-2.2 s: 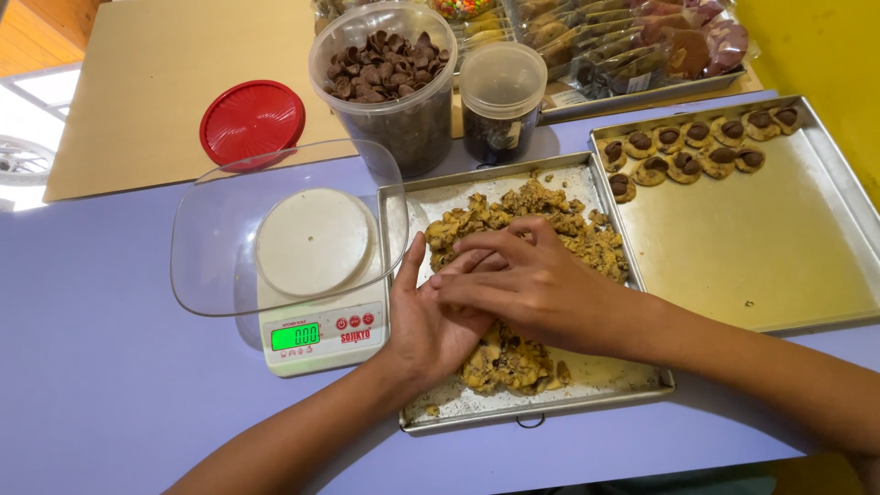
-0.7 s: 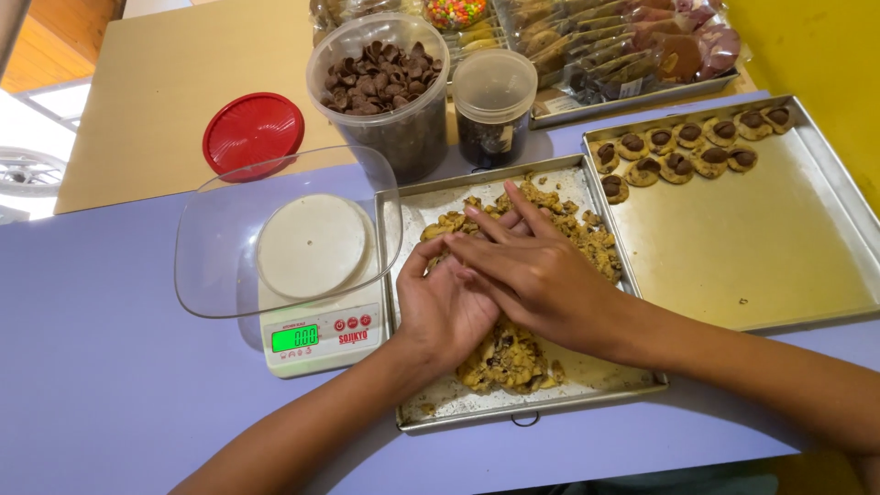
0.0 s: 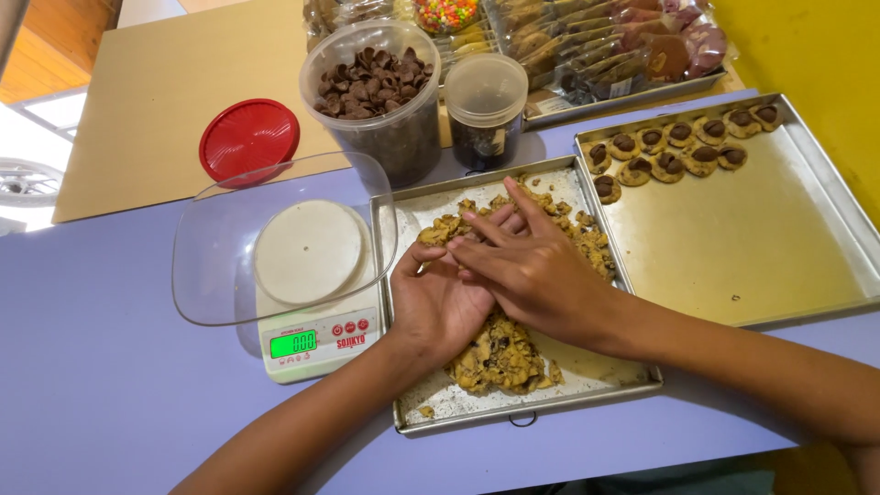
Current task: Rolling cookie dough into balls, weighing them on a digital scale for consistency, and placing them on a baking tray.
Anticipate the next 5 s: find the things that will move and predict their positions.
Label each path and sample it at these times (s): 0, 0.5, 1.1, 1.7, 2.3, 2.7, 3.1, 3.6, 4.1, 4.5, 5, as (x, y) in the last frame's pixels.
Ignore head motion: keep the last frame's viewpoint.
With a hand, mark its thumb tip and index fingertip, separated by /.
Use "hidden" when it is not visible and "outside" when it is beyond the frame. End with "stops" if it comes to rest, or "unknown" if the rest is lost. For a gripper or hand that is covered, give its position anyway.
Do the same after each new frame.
small cookie dough ball: hidden hidden (468, 262) (467, 278) (468, 280) (468, 272) (466, 280) (470, 275) (470, 274) (474, 278) (477, 283)
left hand: (446, 253)/(507, 209) (445, 243)/(493, 219) (443, 241)/(478, 231) (431, 240)/(494, 224) (432, 237)/(498, 218) (434, 241)/(496, 221) (435, 240)/(495, 222) (436, 242)/(497, 226) (434, 240)/(495, 226) (427, 243)/(497, 234) (446, 243)/(504, 224)
right hand: (477, 279)/(449, 255) (469, 278)/(437, 246) (471, 283)/(456, 222) (466, 289)/(455, 256) (464, 289)/(458, 266) (466, 287)/(464, 255) (475, 285)/(456, 270) (467, 289)/(463, 264) (467, 285)/(456, 266) (460, 321)/(436, 267) (495, 309)/(477, 280)

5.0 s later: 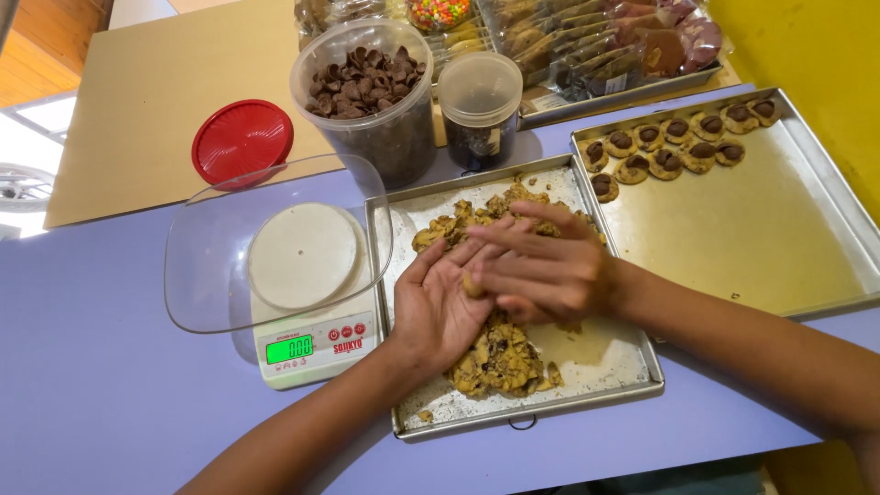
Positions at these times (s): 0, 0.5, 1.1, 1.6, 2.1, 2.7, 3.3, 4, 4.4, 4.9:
left hand: (441, 244)/(499, 224) (439, 243)/(500, 224) (459, 244)/(514, 224) (443, 248)/(499, 231) (443, 247)/(500, 226) (452, 244)/(505, 227) (447, 246)/(496, 229) (439, 251)/(496, 230) (436, 248)/(497, 228) (445, 252)/(503, 236)
right hand: (491, 311)/(472, 282) (480, 371)/(431, 303) (479, 375)/(428, 306) (515, 334)/(471, 279) (473, 359)/(434, 290) (510, 350)/(457, 288) (494, 342)/(451, 291) (493, 342)/(455, 291) (469, 355)/(443, 311) (489, 312)/(465, 276)

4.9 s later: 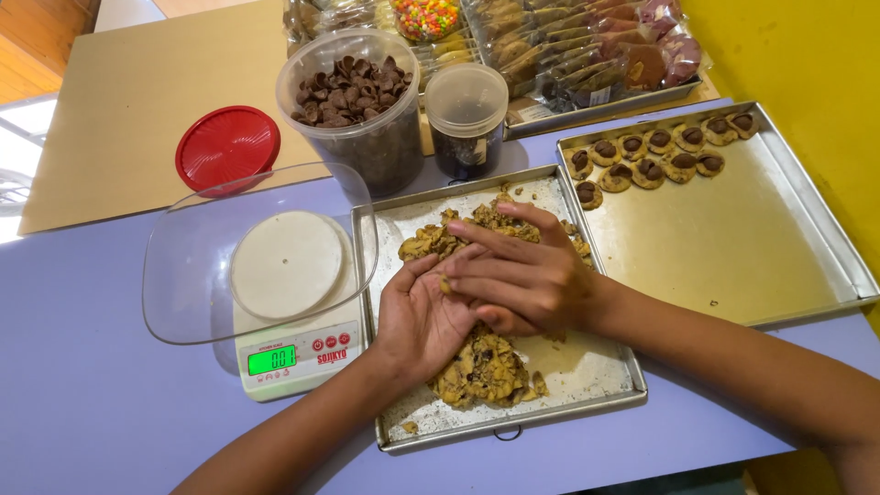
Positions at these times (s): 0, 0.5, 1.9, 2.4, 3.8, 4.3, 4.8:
small cookie dough ball: (450, 286) (446, 293) hidden (446, 312) (280, 276) stops
left hand: (431, 264)/(489, 248) (428, 257)/(481, 244) (423, 246)/(489, 227) (391, 233)/(471, 240) (409, 243)/(471, 230) (415, 244)/(469, 238) (419, 245)/(473, 240)
right hand: (473, 324)/(450, 288) (471, 357)/(442, 332) (354, 350)/(318, 221) (428, 291)/(412, 270) (276, 277)/(274, 270) (276, 280)/(261, 264) (283, 279)/(268, 267)

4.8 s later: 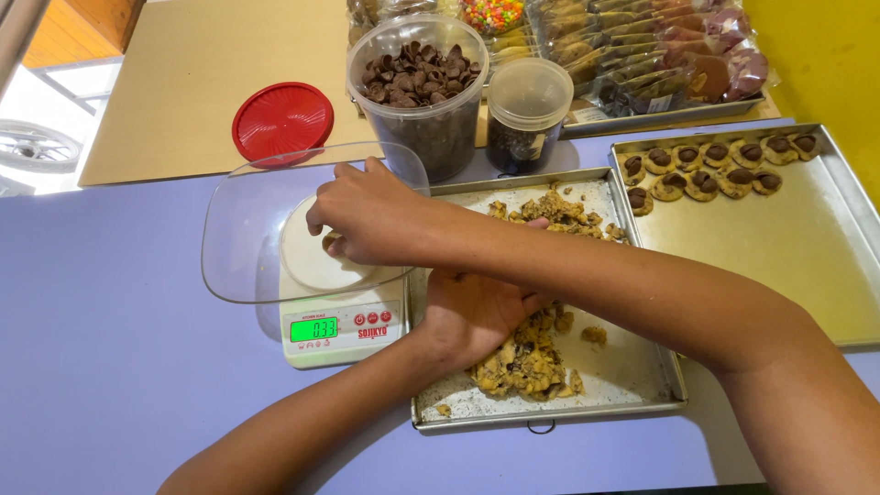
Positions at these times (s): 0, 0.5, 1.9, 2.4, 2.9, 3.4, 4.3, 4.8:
small cookie dough ball: (333, 243) (334, 245) (800, 176) stops
left hand: (476, 226)/(530, 227) (477, 230)/(530, 226) (480, 228)/(547, 228) stops
right hand: (335, 247)/(322, 233) (348, 248)/(333, 237) (798, 164)/(802, 163) (794, 166)/(803, 166) (782, 172)/(802, 163) (758, 101)/(788, 86) (462, 63)/(424, 73) (472, 63)/(428, 77)

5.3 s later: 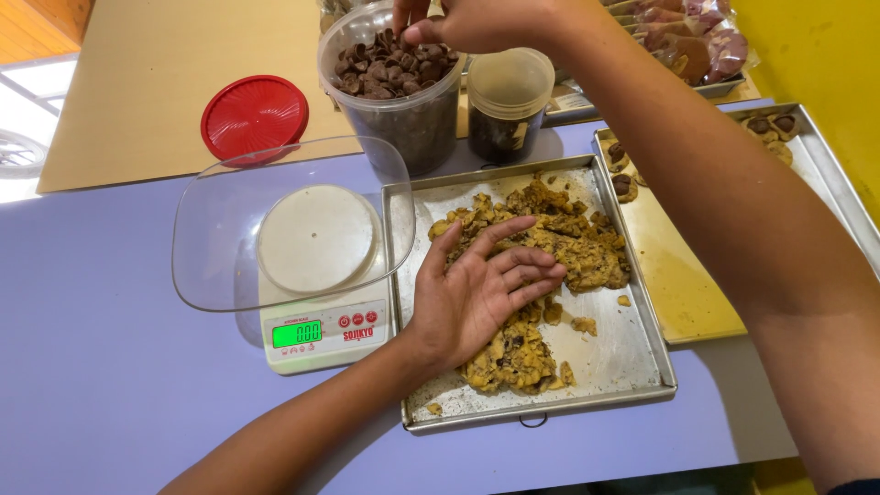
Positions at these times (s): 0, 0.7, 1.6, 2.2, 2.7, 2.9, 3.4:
chocolate cereal piece: hidden (662, 41) (792, 148) (784, 155) stops
right hand: (403, 37)/(396, 36) (670, 58)/(664, 49) (804, 146)/(800, 140) (787, 154)/(792, 129) (790, 151)/(797, 138) (805, 152)/(794, 143) (807, 158)/(785, 146)

